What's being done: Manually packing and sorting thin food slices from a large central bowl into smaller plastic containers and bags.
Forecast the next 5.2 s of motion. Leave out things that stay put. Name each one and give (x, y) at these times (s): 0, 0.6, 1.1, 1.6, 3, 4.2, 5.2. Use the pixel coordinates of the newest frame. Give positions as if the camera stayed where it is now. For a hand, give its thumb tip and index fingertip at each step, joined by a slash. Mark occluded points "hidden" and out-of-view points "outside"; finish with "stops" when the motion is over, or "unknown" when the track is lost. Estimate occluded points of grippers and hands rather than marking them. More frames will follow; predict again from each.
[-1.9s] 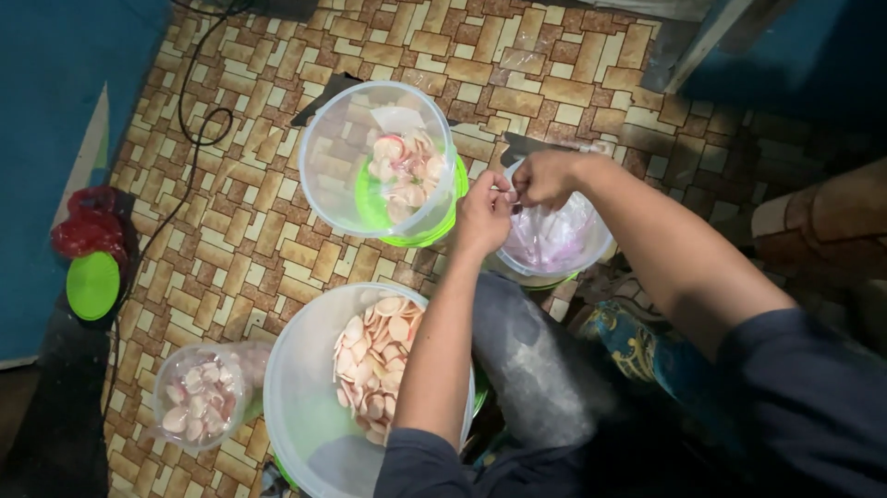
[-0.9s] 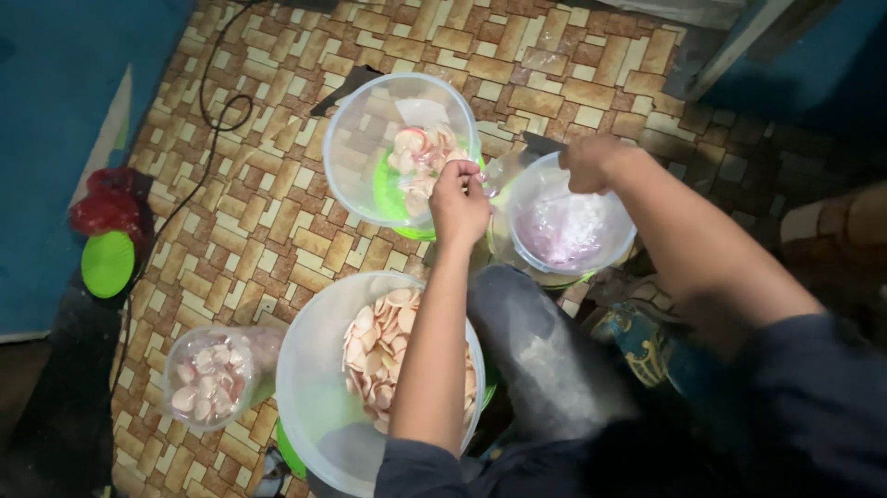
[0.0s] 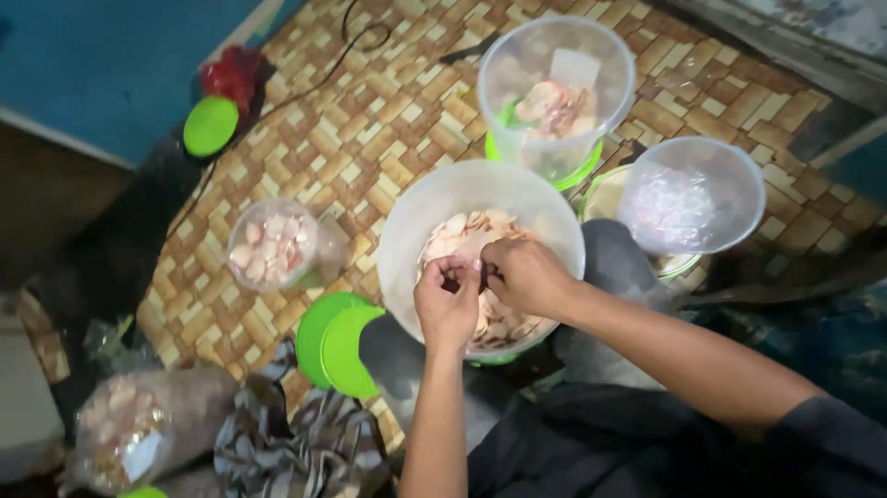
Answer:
small clear plastic bag: (473, 263) (438, 285) (409, 279) (408, 282) (418, 278) (411, 283) (423, 287)
pink-edged cracker slice: hidden hidden hidden hidden (433, 267) (412, 283) (430, 283)
left hand: (477, 261)/(465, 264) (460, 305)/(414, 241) (425, 277)/(381, 255) (424, 280)/(379, 261) (440, 293)/(390, 261) (438, 289)/(387, 267) (401, 275)/(378, 264)
right hand: (492, 278)/(488, 269) (450, 262)/(450, 257) (456, 256)/(468, 258) (492, 283)/(489, 283) (445, 257)/(438, 227) (420, 281)/(406, 265) (440, 270)/(434, 255)

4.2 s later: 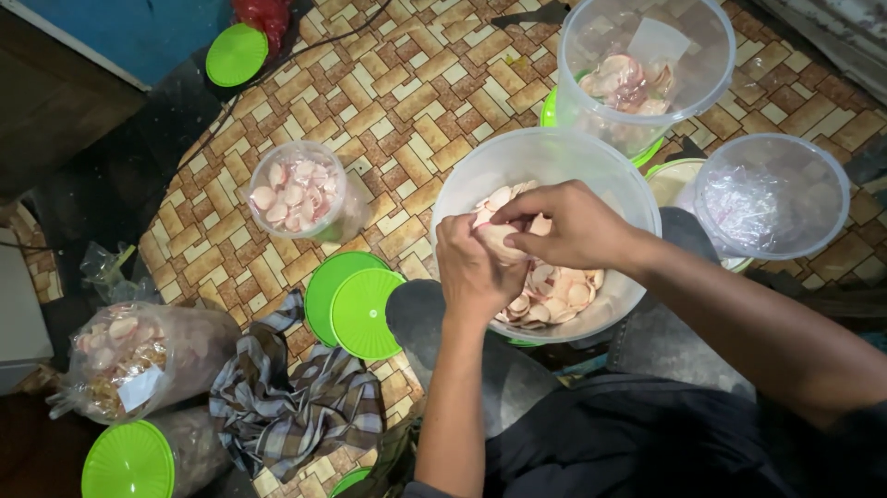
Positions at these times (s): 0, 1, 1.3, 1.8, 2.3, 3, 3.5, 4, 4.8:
small clear plastic bag: (496, 242) (500, 250) (499, 252) (495, 233) (478, 229) (508, 225) (516, 233) (513, 237) (514, 247)
pink-edged cracker slice: (500, 242) (512, 246) (507, 252) (498, 242) (480, 238) (496, 241) (508, 247) (510, 250) (512, 264)
pink-edged cracker slice: hidden hidden hidden hidden hidden (581, 166) (563, 172) (524, 200) (519, 218)
left hand: (520, 254)/(474, 221) (474, 234)/(453, 218) (467, 230)/(441, 223) (536, 256)/(465, 205) (498, 244)/(446, 217) (516, 249)/(481, 209) (521, 252)/(494, 211) (517, 254)/(499, 214) (486, 230)/(503, 222)
right hand: (510, 241)/(496, 221) (525, 233)/(521, 216) (511, 275)/(490, 237) (511, 224)/(506, 219) (555, 226)/(549, 222) (598, 160)/(597, 129) (580, 161)/(585, 143) (540, 194)/(542, 177) (533, 215)/(534, 202)

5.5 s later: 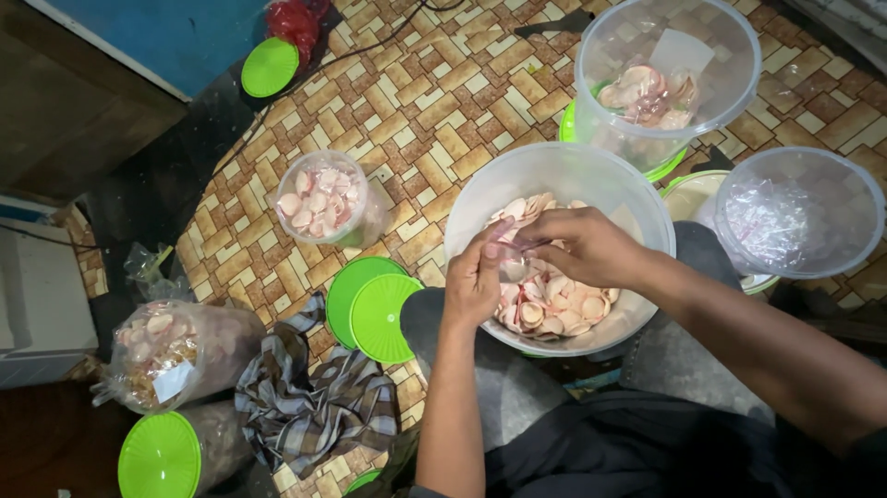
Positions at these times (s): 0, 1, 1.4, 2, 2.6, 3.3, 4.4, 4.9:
pink-edged cracker slice: (509, 241) (495, 252) (501, 257) hidden hidden hidden hidden hidden
large pink-edged cracker slice: hidden hidden (566, 260) (565, 215) (533, 241) (514, 263) hidden hidden
left hand: (492, 246)/(509, 225) (480, 241)/(474, 224) (492, 246)/(482, 231) (509, 255)/(496, 238) (492, 244)/(497, 235) (476, 241)/(486, 237) (523, 268)/(502, 234) (516, 261)/(513, 260)
right hand: (528, 253)/(514, 244) (601, 305)/(598, 305) (581, 250)/(572, 245) (594, 209)/(595, 175) (553, 226)/(545, 208) (519, 276)/(499, 248) (542, 247)/(533, 239) (531, 258)/(528, 243)

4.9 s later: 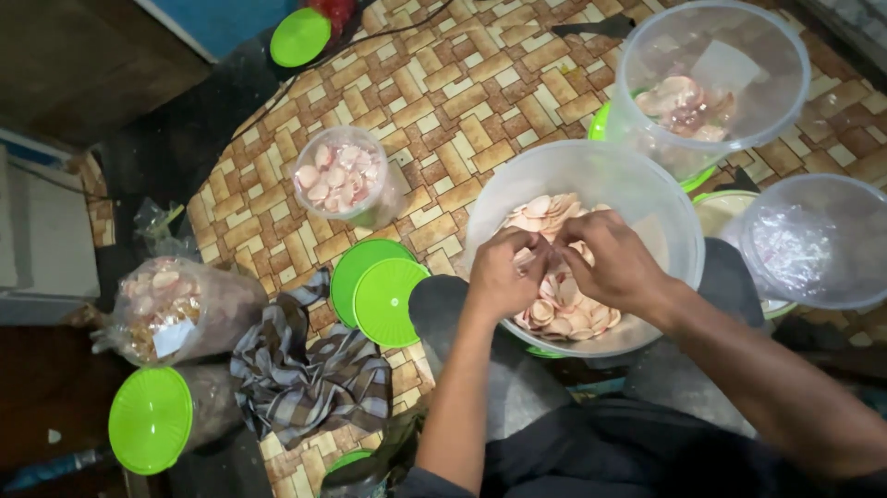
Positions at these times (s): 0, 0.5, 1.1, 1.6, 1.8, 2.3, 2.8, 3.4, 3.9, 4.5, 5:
small clear plastic bag: (545, 257) (591, 265) (605, 263) (594, 282) (586, 267) (686, 98) stops
small clear plastic bag: hidden hidden hidden hidden hidden hidden hidden (767, 248) (845, 222) outside outside
left hand: (547, 252)/(544, 251) (543, 277)/(546, 258) (534, 268)/(547, 262) (543, 271)/(550, 260) (536, 246)/(537, 212) (545, 257)/(552, 229) (549, 257)/(555, 240) (555, 259)/(561, 246) (582, 265)/(588, 241) (861, 264)/outside outside
right hand: (561, 251)/(562, 236) (567, 252)/(560, 251) (605, 244)/(615, 243) (582, 256)/(583, 271) (608, 237)/(596, 233) (861, 163)/(843, 173) (786, 247)/(805, 219) (754, 247)/(762, 235) (870, 218)/(866, 222) outside outside

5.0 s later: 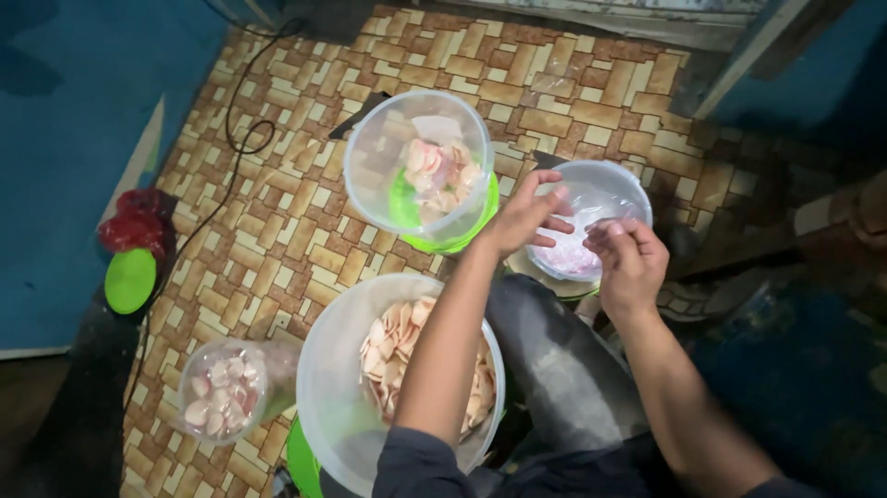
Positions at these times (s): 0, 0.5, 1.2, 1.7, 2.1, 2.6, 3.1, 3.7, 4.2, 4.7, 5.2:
small clear plastic bag: (588, 221) (429, 290) (316, 421) (329, 424) (324, 427) (319, 435) (309, 429) (313, 429) (322, 423) (325, 413) (324, 430)
small round cracker slice: hidden hidden hidden hidden (329, 410) (315, 438) hidden hidden hidden hidden hidden
pale round cracker slice: hidden hidden hidden hidden hidden hidden hidden hidden (329, 381) (320, 420) (315, 445)
left hand: (562, 189)/(559, 176) (405, 297)/(390, 268) (328, 417)/(300, 414) (338, 430)/(311, 421) (335, 427)/(303, 423) (337, 425)/(306, 419) (316, 413)/(290, 422) (322, 415)/(293, 423) (331, 414)/(298, 416) (346, 423)/(310, 407) (348, 427)/(305, 421)
right hand: (613, 223)/(610, 228) (466, 311)/(458, 304) (372, 372)/(376, 364) (396, 356)/(395, 355) (334, 410)/(325, 386) (307, 445)/(296, 437) (349, 342)/(339, 346) (424, 322)/(426, 321) (341, 389)/(327, 358) (335, 427)/(318, 405) (326, 448)/(306, 430)

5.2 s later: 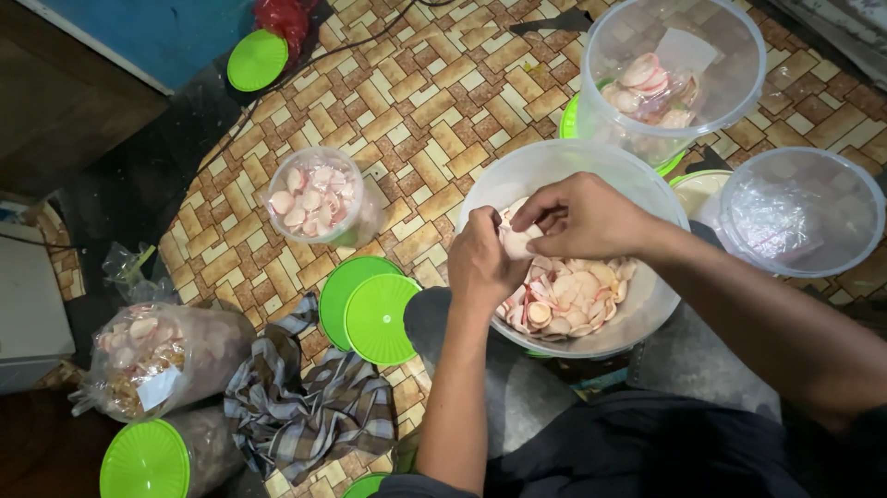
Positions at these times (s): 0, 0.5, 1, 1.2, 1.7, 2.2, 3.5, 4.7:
small clear plastic bag: (509, 241) (509, 239) (508, 242) (507, 242) (510, 224) (513, 222) (503, 223) (496, 231)
pale round cracker slice: (518, 241) (516, 235) (511, 241) (509, 242) (519, 218) (526, 211) (511, 214) (493, 234)
left hand: (531, 251)/(497, 222) (523, 253)/(497, 214) (529, 258)/(493, 218) (525, 258)/(489, 219) (502, 244)/(481, 211) (498, 235)/(503, 218) (493, 230)/(485, 230) (519, 244)/(492, 203)
right hand: (530, 249)/(516, 224) (522, 247)/(511, 216) (520, 245)/(516, 223) (514, 263)/(500, 225) (536, 221)/(526, 198) (539, 211)/(538, 194) (527, 214)/(529, 208) (518, 228)/(509, 220)

